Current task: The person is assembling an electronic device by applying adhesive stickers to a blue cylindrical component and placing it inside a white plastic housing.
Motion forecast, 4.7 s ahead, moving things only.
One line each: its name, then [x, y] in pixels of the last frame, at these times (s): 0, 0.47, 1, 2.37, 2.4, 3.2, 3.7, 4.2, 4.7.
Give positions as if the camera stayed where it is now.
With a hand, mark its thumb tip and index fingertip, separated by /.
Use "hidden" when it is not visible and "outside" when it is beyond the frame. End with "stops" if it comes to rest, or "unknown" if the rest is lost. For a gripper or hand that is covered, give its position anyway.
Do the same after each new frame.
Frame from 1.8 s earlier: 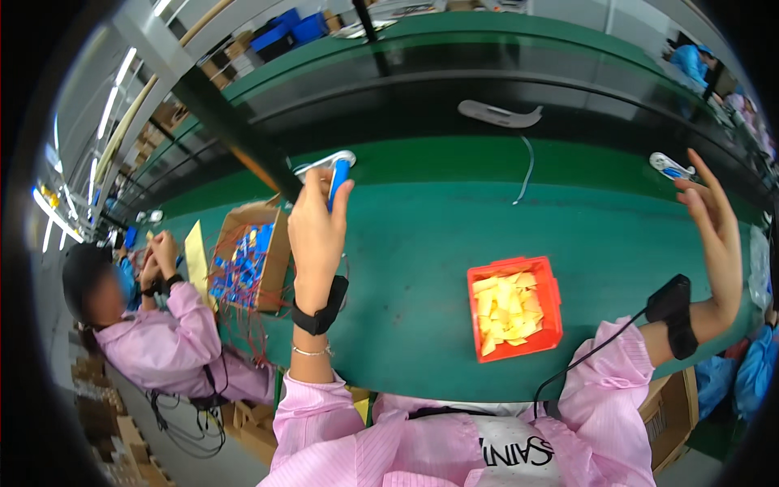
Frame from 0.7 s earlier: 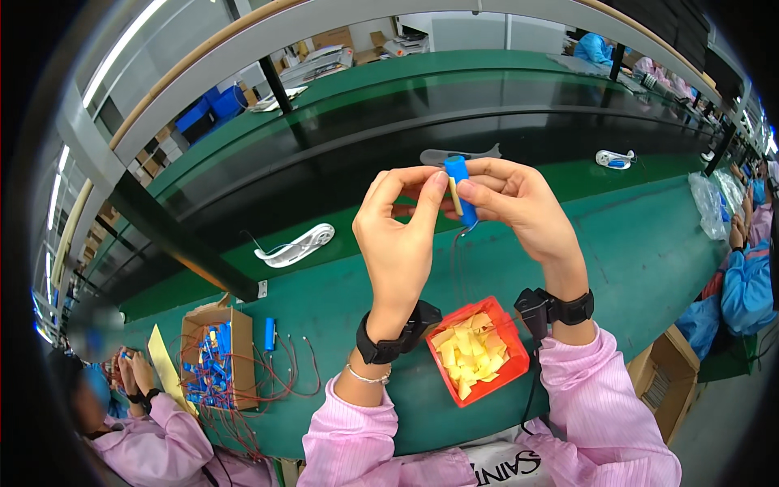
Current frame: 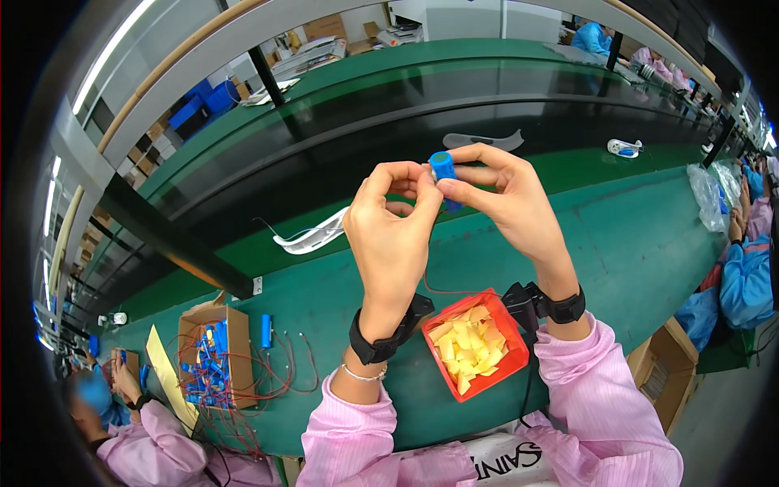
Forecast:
blue cylindrical battery with wires: [444, 178] [434, 166] [456, 152] [477, 131] [473, 134] [429, 167] [425, 171] [397, 170] [445, 170]
white curved plastic housing: [314, 235] [314, 235] [314, 235] [400, 199] [399, 197] [418, 167] [421, 164] [389, 170] [449, 174]
yellow sticker backing: [432, 175] [421, 168] [408, 177] hidden hidden hidden hidden hidden hidden
left hand: [431, 178]/[423, 176] [409, 169]/[417, 167] [390, 167]/[401, 164] [398, 164]/[411, 156] [399, 163]/[413, 157] [393, 146]/[418, 133] [399, 147]/[424, 131] [369, 146]/[407, 133] [444, 177]/[440, 168]
right hand: [446, 183]/[440, 163] [445, 177]/[434, 158] [485, 169]/[457, 153] [492, 146]/[477, 136] [484, 149]/[469, 139] [440, 184]/[441, 170] [435, 193]/[436, 171] [418, 185]/[426, 143] [452, 159]/[452, 135]

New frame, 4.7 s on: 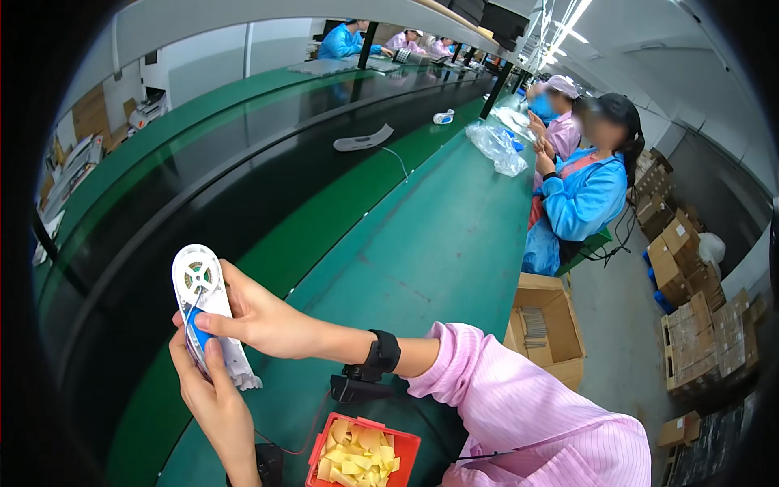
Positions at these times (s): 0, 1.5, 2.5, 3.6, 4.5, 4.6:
blue cylindrical battery with wires: [200, 329] [151, 323] hidden hidden hidden hidden
white curved plastic housing: [209, 317] [161, 334] [169, 264] [273, 223] stops
left hand: [204, 341]/[195, 322] [148, 332]/[138, 324] [156, 303]/[152, 276] [159, 381]/[148, 364] [164, 361]/[154, 347] [161, 366]/[151, 353]
right hand: [197, 321]/[187, 274] [214, 298]/[207, 281] [191, 324]/[169, 283] [277, 343]/[277, 314] [279, 316]/[279, 301] [276, 322]/[276, 307]

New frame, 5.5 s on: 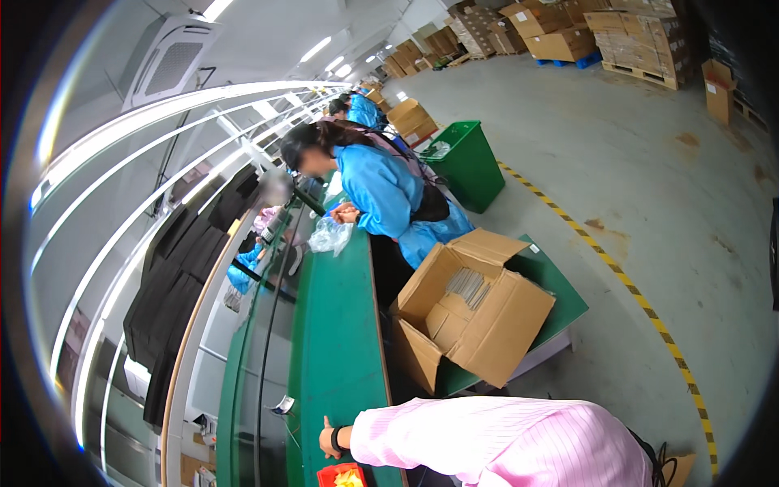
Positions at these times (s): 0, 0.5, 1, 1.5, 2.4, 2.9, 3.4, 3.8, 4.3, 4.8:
blue cylindrical battery with wires: hidden hidden hidden hidden outside outside [248, 464] [252, 461] [260, 458] [261, 457]
yellow sticker backing: hidden hidden hidden hidden outside outside [248, 467] [254, 465] [261, 461] [262, 461]
left hand: outside outside outside outside outside outside [247, 470]/[244, 470] [253, 471]/[251, 470] [256, 474]/[260, 472] [257, 463]/[262, 463]
right hand: [330, 467]/[324, 462] [322, 432]/[308, 430] [307, 419]/[307, 414] [313, 416]/[294, 415] [278, 429]/[269, 429] [261, 466]/[250, 469] [253, 467]/[248, 465] [260, 464]/[252, 461] [262, 460]/[258, 461] [267, 458]/[258, 454]

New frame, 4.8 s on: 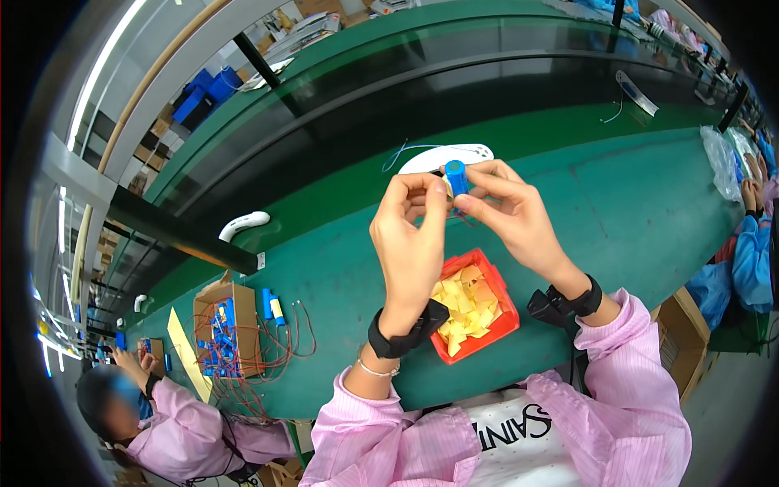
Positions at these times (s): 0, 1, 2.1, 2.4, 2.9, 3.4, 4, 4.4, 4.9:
blue cylindrical battery with wires: [456, 183] [556, 127] [411, 138] [400, 146] [403, 147] [433, 151] [467, 132] [483, 124] [483, 124]
white curved plastic housing: [441, 157] [488, 148] [366, 121] [354, 122] [336, 116] [385, 132] [459, 114] [482, 123] [482, 123]
white curved plastic housing: [242, 223] [242, 223] [242, 223] [242, 223] [242, 223] [242, 223] [242, 223] [401, 151] [314, 331]
left hand: [439, 182]/[441, 187] [486, 140]/[478, 135] [386, 153]/[392, 128] [373, 157]/[384, 129] [382, 169]/[386, 134] [433, 162]/[441, 147] [442, 100]/[456, 109] [368, 175]/[362, 161] [372, 330]/[354, 330]
right hand: [464, 202]/[453, 169] [566, 135]/[557, 114] [414, 157]/[418, 132] [410, 166]/[411, 136] [411, 172]/[410, 141] [440, 142]/[455, 87] [706, 116]/[702, 75] [746, 172]/[740, 145] [625, 98]/[623, 98]

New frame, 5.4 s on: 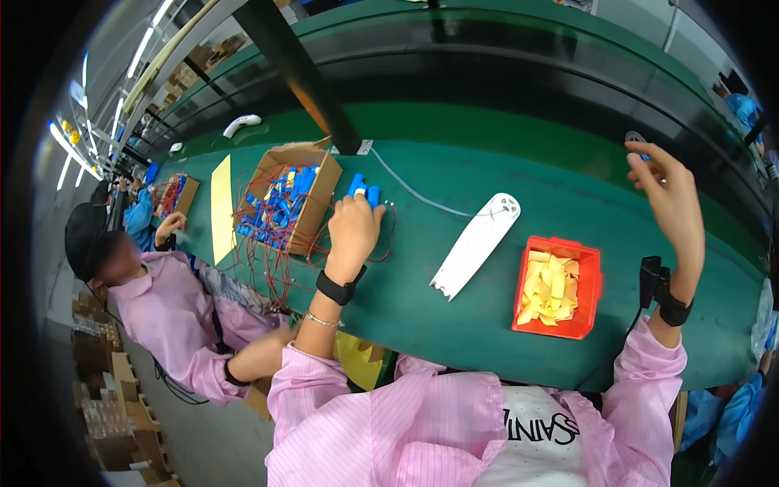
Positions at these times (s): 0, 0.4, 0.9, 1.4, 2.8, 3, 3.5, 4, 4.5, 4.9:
blue cylindrical battery with wires: [372, 197] [373, 173] [596, 179] [609, 165] [587, 164] [586, 166] [578, 164] [587, 158] [602, 145] [673, 130]
yellow sticker backing: hidden hidden [587, 174] hidden hidden hidden [569, 160] [578, 159] [566, 158] hidden
left hand: [379, 206]/[361, 207] [376, 183]/[353, 182] [574, 206]/[573, 184] [581, 188]/[602, 161] [574, 155]/[570, 149] [573, 158]/[568, 152] [561, 146]/[567, 155] [579, 151]/[576, 155] [566, 151]/[566, 153] [518, 167]/[526, 171]
right hand: [632, 157]/[631, 147] [629, 154]/[625, 147] [603, 179]/[584, 152] [606, 172]/[598, 145] [583, 177]/[580, 142] [582, 181]/[578, 146] [584, 169]/[569, 145] [593, 169]/[587, 137] [625, 164]/[598, 154] [685, 150]/[668, 135]

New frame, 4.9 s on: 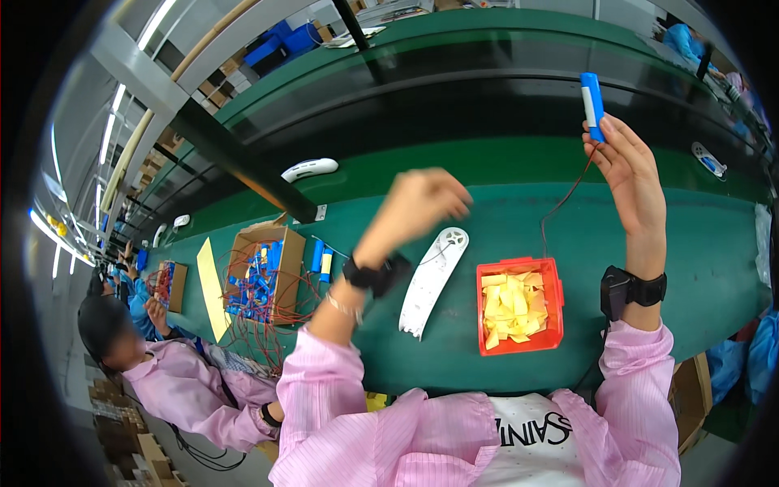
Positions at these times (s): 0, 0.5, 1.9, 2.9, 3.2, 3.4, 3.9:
blue cylindrical battery with wires: [593, 107] [577, 115] [436, 166] [436, 193] [474, 169] [477, 158] hidden
white curved plastic housing: [309, 168] [330, 151] [400, 174] [415, 171] [473, 152] [479, 151] [398, 132]
left hand: [451, 200]/[462, 200] [352, 155]/[343, 142] [373, 122]/[417, 81] [365, 118]/[425, 106] [486, 152]/[480, 131] [488, 140]/[485, 127] [395, 129]/[410, 129]
right hand: [611, 124]/[591, 114] [591, 132]/[578, 117] [452, 194]/[453, 167] [469, 185]/[465, 162] [488, 181]/[473, 161] [489, 176]/[478, 160] [551, 144]/[536, 117]

